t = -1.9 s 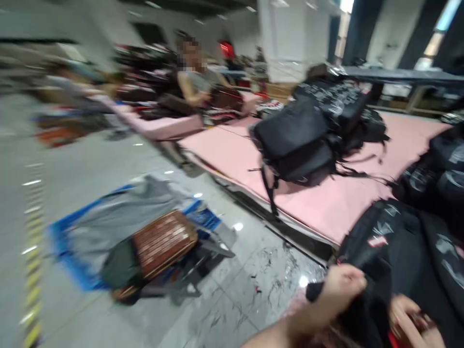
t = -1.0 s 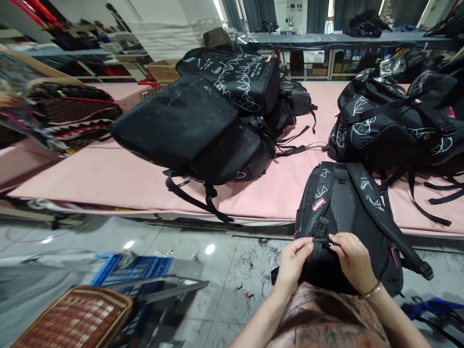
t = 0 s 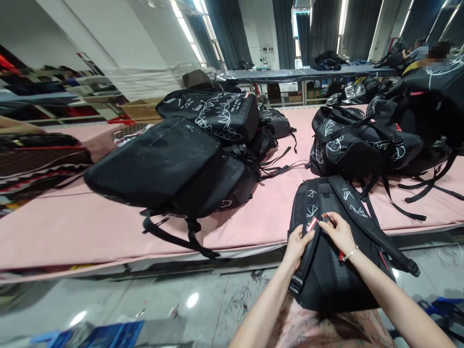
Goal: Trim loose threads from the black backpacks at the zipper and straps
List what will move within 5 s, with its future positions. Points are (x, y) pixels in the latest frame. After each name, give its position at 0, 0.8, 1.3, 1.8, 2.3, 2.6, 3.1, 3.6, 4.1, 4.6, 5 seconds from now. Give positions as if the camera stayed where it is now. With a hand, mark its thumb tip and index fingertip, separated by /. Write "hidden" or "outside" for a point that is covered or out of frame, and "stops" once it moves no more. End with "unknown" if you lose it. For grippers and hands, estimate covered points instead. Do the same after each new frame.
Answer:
black backpack with white scribble print: (335, 244) (333, 246) (335, 249) (336, 250) (335, 249) (336, 249) (333, 248) (333, 246) (329, 246) (326, 246) (324, 243)
red-handled thread snips: (331, 224) (319, 227) (322, 225) (323, 229) (320, 224) (320, 226) (325, 233) (323, 229) (320, 227) (317, 216) (309, 211)
left hand: (315, 231)/(315, 227) (301, 229)/(296, 220) (306, 219)/(307, 224) (308, 218)/(307, 224) (302, 227)/(304, 228) (310, 241)/(307, 228) (308, 239)/(306, 225) (307, 239)/(306, 225) (305, 239)/(304, 225) (292, 245)/(291, 222) (290, 244)/(292, 222)
right hand: (320, 223)/(323, 218) (305, 230)/(313, 230) (318, 223)/(317, 223) (321, 229)/(319, 230) (313, 227)/(315, 223) (312, 216)/(315, 224) (319, 233)/(323, 234) (318, 231)/(320, 233) (312, 227)/(315, 229) (312, 220)/(314, 218) (305, 218)/(306, 216)

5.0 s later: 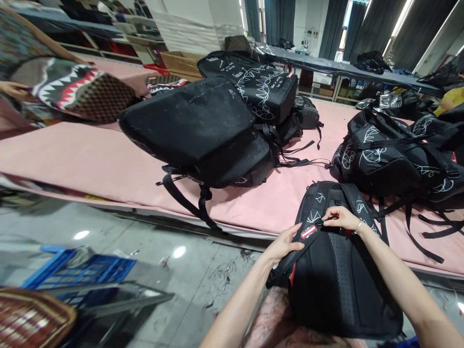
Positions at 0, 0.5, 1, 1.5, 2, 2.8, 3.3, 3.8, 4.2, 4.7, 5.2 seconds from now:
black backpack with white scribble print: (342, 259) (341, 259) (340, 260) (336, 257) (336, 251) (337, 256) (341, 263) (350, 264) (351, 268) stops
red-handled thread snips: (331, 218) (329, 216) (322, 219) (331, 210) (330, 213) (321, 219) (338, 232) (332, 232) (348, 248) (335, 259) (335, 259)
left hand: (307, 248)/(311, 225) (307, 246)/(311, 223) (309, 245)/(314, 223) (303, 241)/(308, 220) (303, 241)/(309, 221) (311, 242)/(313, 220) (317, 236)/(313, 219) (314, 233)/(311, 236) (311, 236)/(310, 229) (313, 238)/(312, 241) (314, 241)/(313, 244)
right hand: (325, 225)/(325, 222) (324, 224)/(323, 220) (315, 229)/(314, 225) (324, 214)/(322, 210) (323, 216)/(321, 212) (319, 225)/(315, 221) (333, 226)/(331, 223) (331, 229)/(328, 230) (340, 239)/(340, 238) (331, 259)/(331, 253) (332, 259)/(330, 251)

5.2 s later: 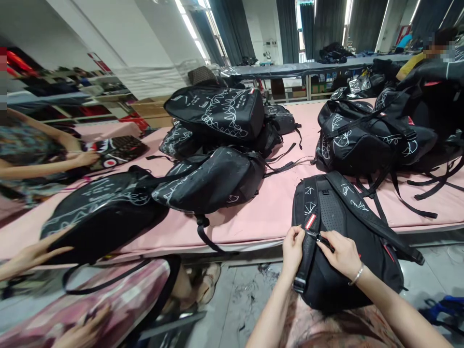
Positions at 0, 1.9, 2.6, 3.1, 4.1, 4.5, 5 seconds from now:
black backpack with white scribble print: (342, 245) (322, 231) stops
red-handled thread snips: (324, 241) (365, 260) (356, 268) (357, 253) (362, 269) (351, 271) (365, 261)
right hand: (321, 242)/(319, 236) (346, 258)/(346, 250) (340, 268)/(339, 260) (359, 257)/(354, 252) (354, 274)/(352, 255) (347, 269)/(346, 276) (360, 262)/(355, 253)

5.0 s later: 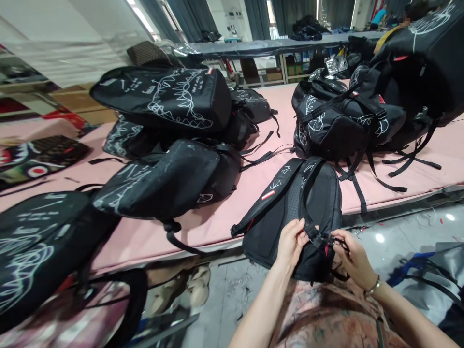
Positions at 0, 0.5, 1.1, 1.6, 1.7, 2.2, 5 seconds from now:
red-handled thread snips: (341, 245) (333, 232) (328, 234) (329, 235) (328, 235) (332, 235) hidden
left hand: (307, 222)/(300, 228) (308, 223)/(302, 230) (310, 223)/(303, 231) (311, 224)/(305, 232) (312, 224)/(305, 233) (312, 225)/(305, 233) (309, 248)/(312, 240)
right hand: (336, 245)/(331, 238) (333, 232)/(329, 230) (331, 236)/(326, 233) (331, 237)/(327, 234) (330, 237)/(325, 234) (335, 234)/(331, 234) unknown

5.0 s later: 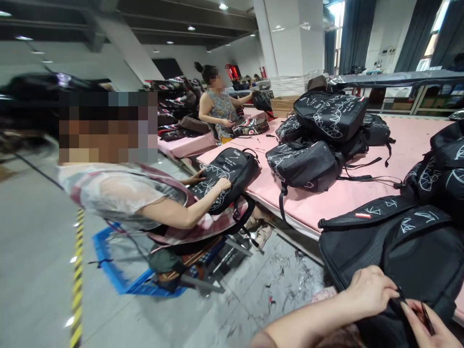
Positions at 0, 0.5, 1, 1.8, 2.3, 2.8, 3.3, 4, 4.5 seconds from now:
black backpack with white scribble print: (388, 261) (394, 255) (399, 254) (402, 255) (406, 253) (403, 252) (402, 253) stops
red-handled thread snips: hidden (432, 319) (440, 314) (453, 314) (456, 330) (458, 322) (439, 316) (439, 321) (444, 321)
left hand: (400, 297)/(403, 292) (409, 284)/(401, 296) (417, 307)/(408, 302) (419, 298)/(415, 304) (425, 297)/(422, 303) (422, 297)/(419, 304) (425, 308)/(411, 310) (428, 316)/(412, 317) (424, 316)/(420, 323)

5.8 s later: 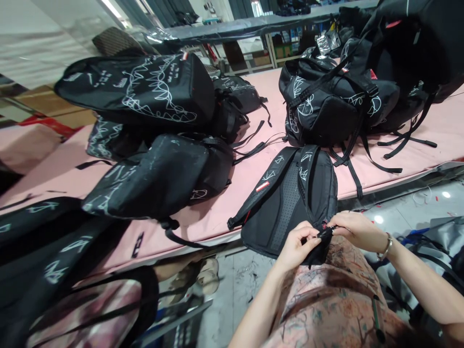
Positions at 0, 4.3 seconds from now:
black backpack with white scribble print: (291, 201) (278, 218)
left hand: (322, 240)/(323, 241) (266, 225)/(274, 220)
right hand: (331, 232)/(328, 230) (341, 238)/(339, 229)

